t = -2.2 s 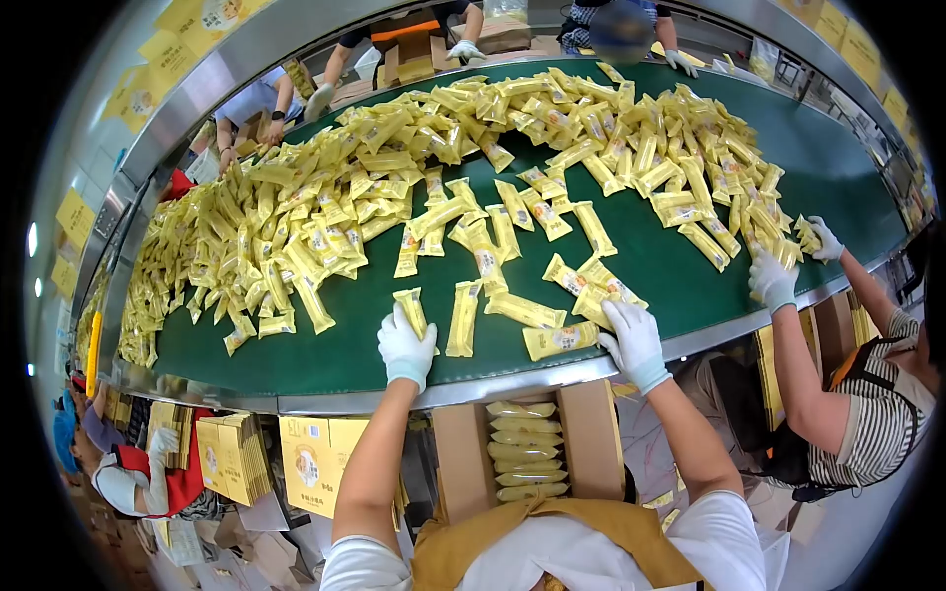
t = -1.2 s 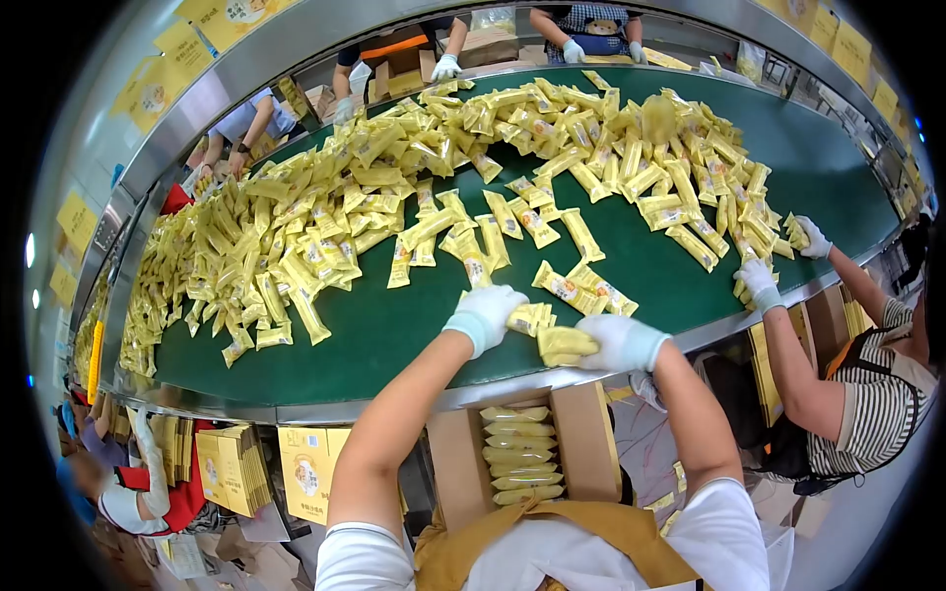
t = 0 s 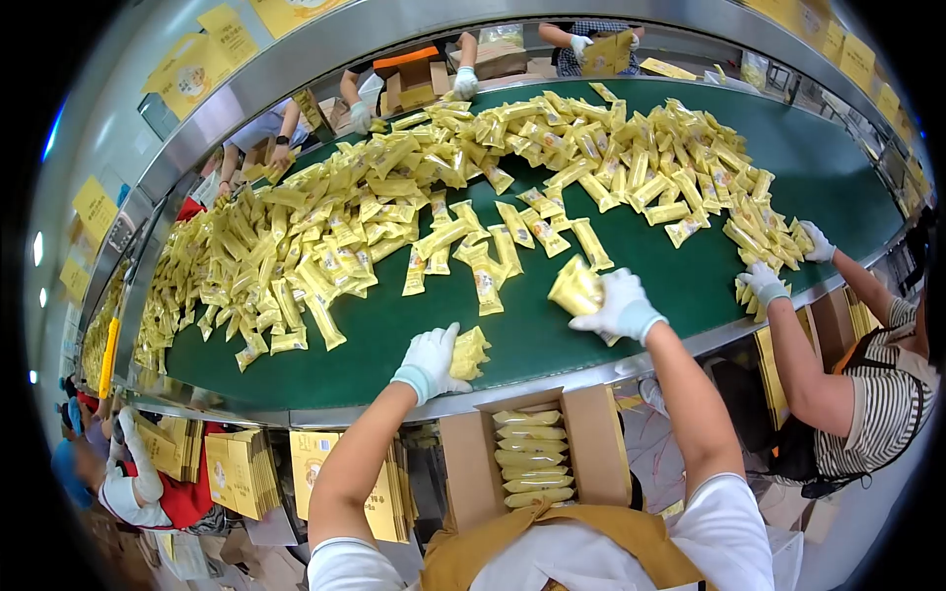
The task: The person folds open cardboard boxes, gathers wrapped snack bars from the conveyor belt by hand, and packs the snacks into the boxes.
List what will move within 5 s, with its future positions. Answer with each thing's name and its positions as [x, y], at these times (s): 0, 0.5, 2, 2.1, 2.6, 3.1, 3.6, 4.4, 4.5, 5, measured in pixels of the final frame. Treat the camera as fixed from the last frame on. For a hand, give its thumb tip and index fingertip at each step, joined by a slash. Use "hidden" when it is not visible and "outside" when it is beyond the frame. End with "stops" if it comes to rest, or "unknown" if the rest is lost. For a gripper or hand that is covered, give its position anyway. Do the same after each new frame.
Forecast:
bunch of yellow snack bars: [466, 353] [504, 264] [549, 441] [548, 438] [543, 433] [525, 422] stops
bunch of yellow snack bars: [579, 290] [583, 316] [523, 493] [521, 499] [523, 492] [536, 478] stops
bunch of yellow snack bars: hidden hidden hidden hidden hidden [432, 256] [450, 290] [473, 318] [477, 322] [470, 342]
bunch of yellow snack bars: hidden hidden [507, 264] [507, 264] [507, 264] [504, 249] [525, 290] [546, 313] [545, 325] [563, 321]
left hand: [470, 385]/[453, 327] [535, 284]/[491, 265] [542, 456]/[548, 403] [538, 450]/[543, 404] [524, 464]/[540, 413] [463, 277]/[440, 253] [459, 322]/[461, 286] [476, 339]/[455, 326] [473, 343]/[457, 326] [467, 369]/[454, 322]
right hand: [573, 328]/[603, 289] [586, 353]/[602, 311] [527, 507]/[507, 470] [538, 511]/[515, 477] [548, 504]/[539, 480] [510, 280]/[510, 234] [533, 316]/[520, 281] [564, 325]/[565, 308] [564, 332]/[564, 316] [578, 346]/[573, 304]

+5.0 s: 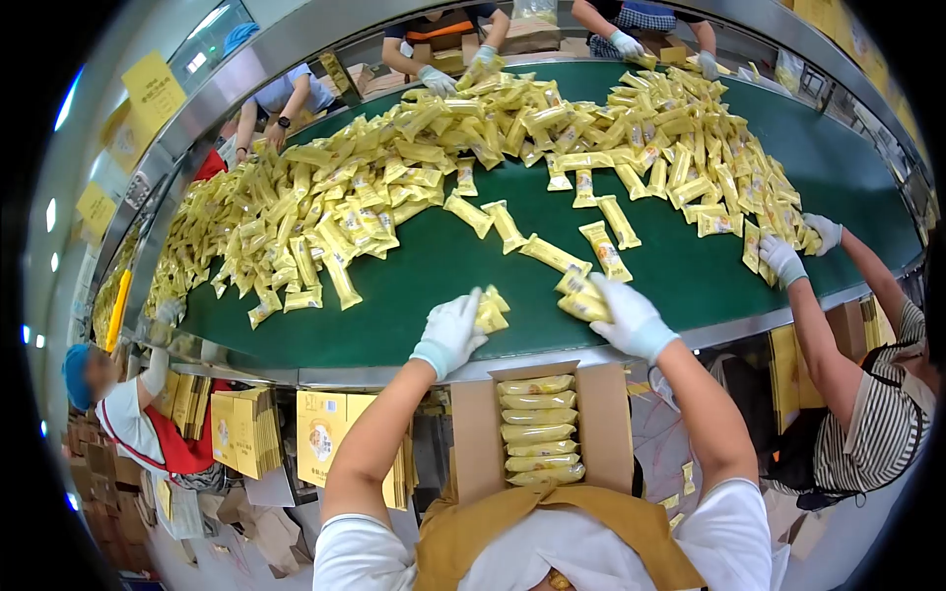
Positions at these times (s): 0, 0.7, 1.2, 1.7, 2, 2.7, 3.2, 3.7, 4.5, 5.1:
yellow cardboard box: [540, 431] [540, 431] [542, 425] [553, 431] [550, 369] outside hidden hidden hidden hidden
bunch of yellow snack bars: [488, 310] [556, 425] [537, 411] [562, 421] [576, 353] hidden hidden hidden hidden hidden
bunch of yellow snack bars: [584, 297] [531, 479] [561, 484] [546, 476] [519, 396] hidden hidden hidden hidden hidden
heap of yellow snack bars: hidden hidden hidden hidden hidden hidden [506, 142] [531, 162] [524, 192] [525, 219]
left hand: [482, 338]/[473, 288] [546, 454]/[552, 402] [570, 495]/[567, 433] [428, 429]/[430, 405] [529, 451]/[496, 394] outside [447, 158]/[435, 144] [449, 163]/[429, 149] [476, 183]/[454, 163] [501, 216]/[495, 188]
right hand: [597, 324]/[596, 281] [546, 486]/[545, 478] [551, 384]/[567, 360] [613, 383]/[606, 372] [621, 345]/[630, 351] outside [593, 100]/[596, 84] [631, 147]/[648, 139] [578, 149]/[589, 135] [544, 200]/[550, 186]

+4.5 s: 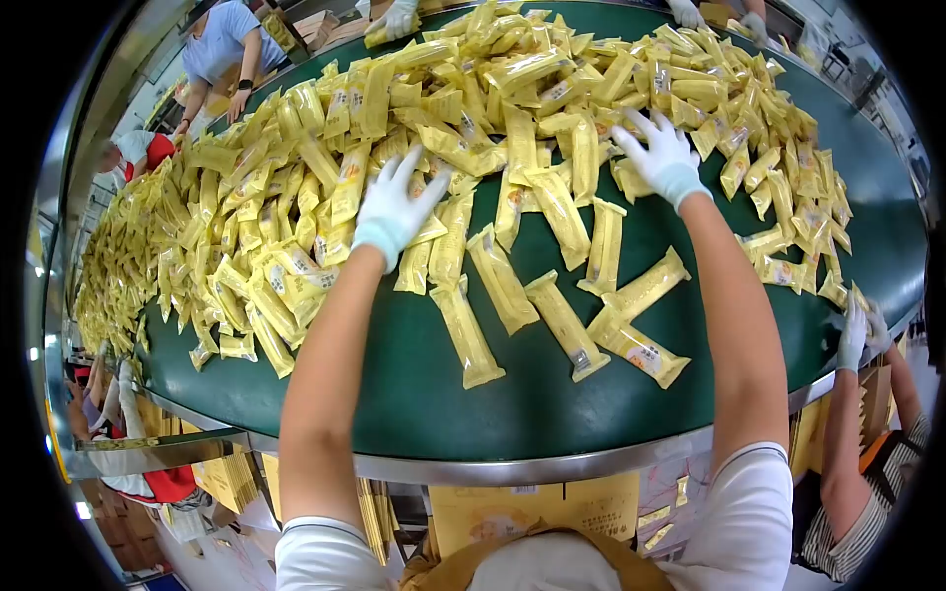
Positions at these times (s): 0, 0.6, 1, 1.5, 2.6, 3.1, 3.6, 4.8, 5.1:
yellow cardboard box: [532, 511] [532, 511] [532, 511] [532, 511] outside outside [526, 579] [579, 572] [567, 546]
heap of yellow snack bars: [525, 199] [526, 250] [528, 323] [528, 366] [505, 371] stops
left hand: [446, 185]/[412, 147] [486, 237]/[478, 187] [459, 342]/[442, 268] [540, 463]/[447, 402] outside outside outside outside/[517, 559] [511, 533]/[518, 517]
right hand: [614, 132]/[628, 108] [557, 217]/[566, 189] [595, 289]/[608, 238] [593, 424]/[645, 384] [730, 543]/[742, 494] [675, 566]/[699, 526] outside [656, 547]/[677, 500] outside/[666, 558]

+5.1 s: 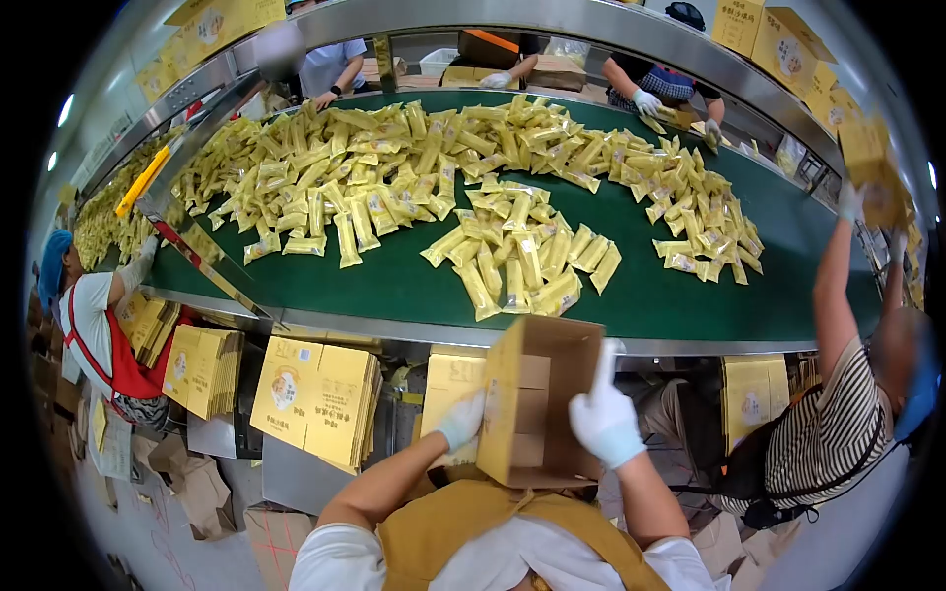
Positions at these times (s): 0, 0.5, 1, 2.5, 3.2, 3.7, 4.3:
yellow cardboard box: [541, 402] [523, 403] stops
bunch of yellow snack bars: hidden hidden hidden [472, 257] [453, 275] [450, 272] [456, 287]
bunch of yellow snack bars: hidden hidden hidden [577, 321] [598, 307] [610, 248] [595, 290]
left hand: [495, 402]/[497, 404] [479, 383]/[466, 388] [480, 346]/[474, 314] [474, 276]/[461, 255] [460, 295]/[442, 283] [444, 295]/[433, 274] [461, 320]/[446, 267]
right hand: [581, 402]/[614, 345] [564, 394]/[599, 350] [577, 352]/[586, 329] [584, 347]/[583, 324] [603, 332]/[607, 306] [599, 262]/[620, 254] [588, 319]/[608, 279]

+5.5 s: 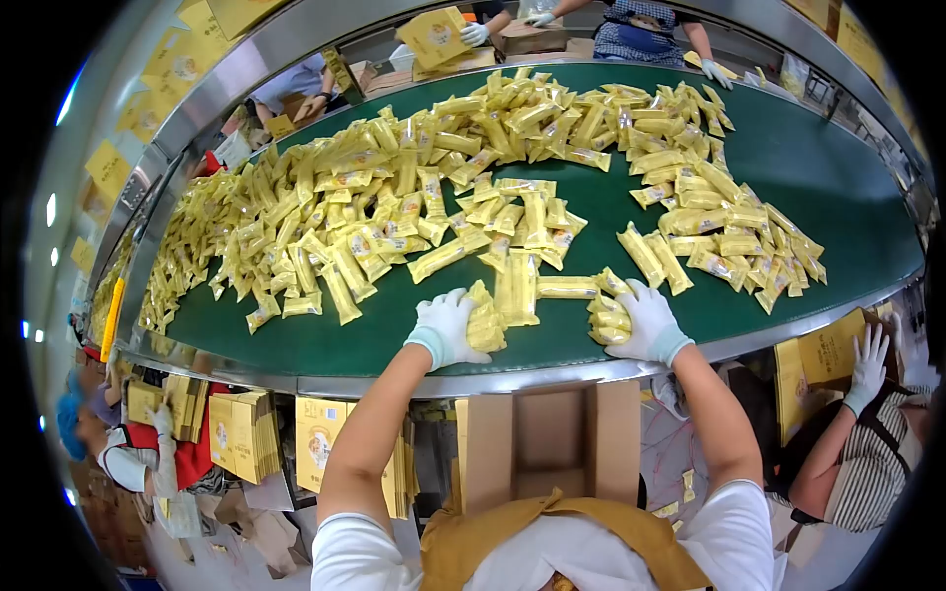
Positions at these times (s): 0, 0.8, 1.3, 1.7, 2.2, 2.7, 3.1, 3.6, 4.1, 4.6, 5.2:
bunch of yellow snack bars: [482, 319] [421, 345] [564, 437] [563, 433] [549, 415] stops
bunch of yellow snack bars: [610, 313] [649, 338] [530, 487] [533, 492] [533, 487] [550, 470] stops
bunch of yellow snack bars: [516, 287] [516, 287] [516, 287] [516, 287] [516, 287] [516, 287] [509, 291] [484, 326] [462, 302] [490, 312] [477, 272]
bunch of yellow snack bars: [653, 259] [653, 259] [653, 259] [653, 259] [653, 259] [653, 259] [610, 267] [631, 316] [647, 287] [562, 306] [613, 308]
left hand: [483, 359]/[468, 303] [447, 358]/[412, 311] [569, 482]/[564, 383] [558, 430]/[580, 395] [555, 431]/[578, 386] [556, 323]/[546, 304] [542, 307]/[529, 248] [497, 348]/[482, 299] [467, 320]/[458, 296] [502, 329]/[480, 315] [465, 280]/[471, 255]
right hand: [611, 348]/[616, 297] [643, 380]/[654, 290] [537, 496]/[518, 473] [547, 513]/[525, 481] [544, 482]/[539, 463] [638, 305]/[632, 284] [560, 277]/[571, 237] [620, 339]/[616, 305] [652, 301]/[662, 275] [571, 331]/[583, 307] [630, 318]/[627, 295]

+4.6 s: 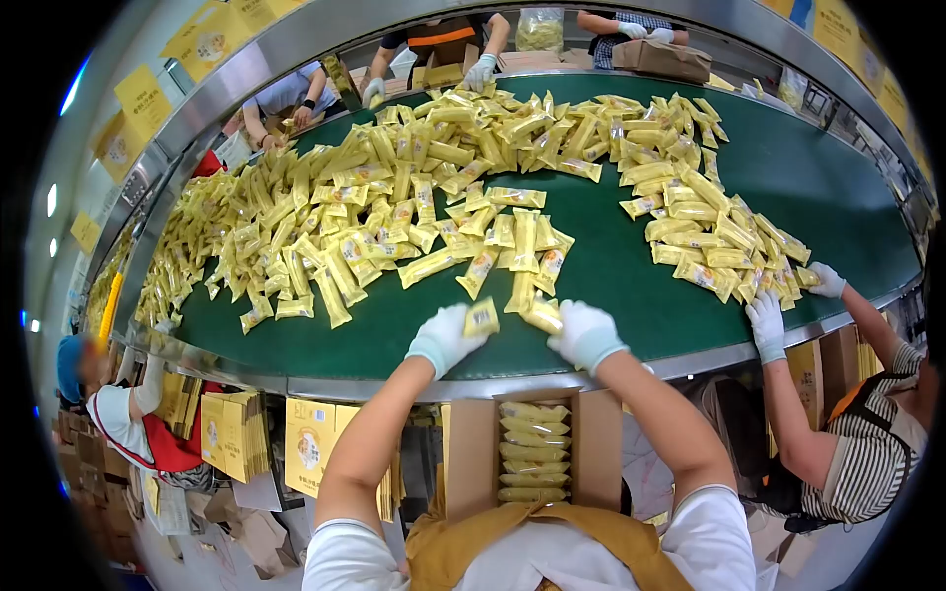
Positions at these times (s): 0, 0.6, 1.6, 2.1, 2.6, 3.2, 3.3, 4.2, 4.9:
bunch of yellow snack bars: [476, 319] [465, 280] [497, 246] [487, 287] [469, 316] [527, 427] [546, 444] [534, 425] [534, 425]
bunch of yellow snack bars: [547, 315] [598, 318] [555, 299] [592, 333] [601, 324] [519, 485] [518, 492] [535, 478] [535, 478]
bunch of yellow snack bars: hidden hidden hidden hidden [520, 282] [520, 282] [520, 282] [520, 282] [530, 300]
left hand: [486, 336]/[466, 321] [453, 287]/[459, 263] [521, 224]/[499, 229] [505, 313]/[476, 277] [485, 349]/[441, 287] [518, 462]/[520, 397] [551, 493]/[544, 404] [532, 450]/[530, 420] [480, 270]/[476, 238]
right hand: [555, 339]/[568, 316] [614, 328]/[611, 305] [574, 324]/[565, 280] [603, 365]/[597, 314] [591, 361]/[612, 283] [531, 501]/[508, 465] [528, 503]/[501, 471] [556, 458]/[555, 443] [523, 318]/[525, 283]

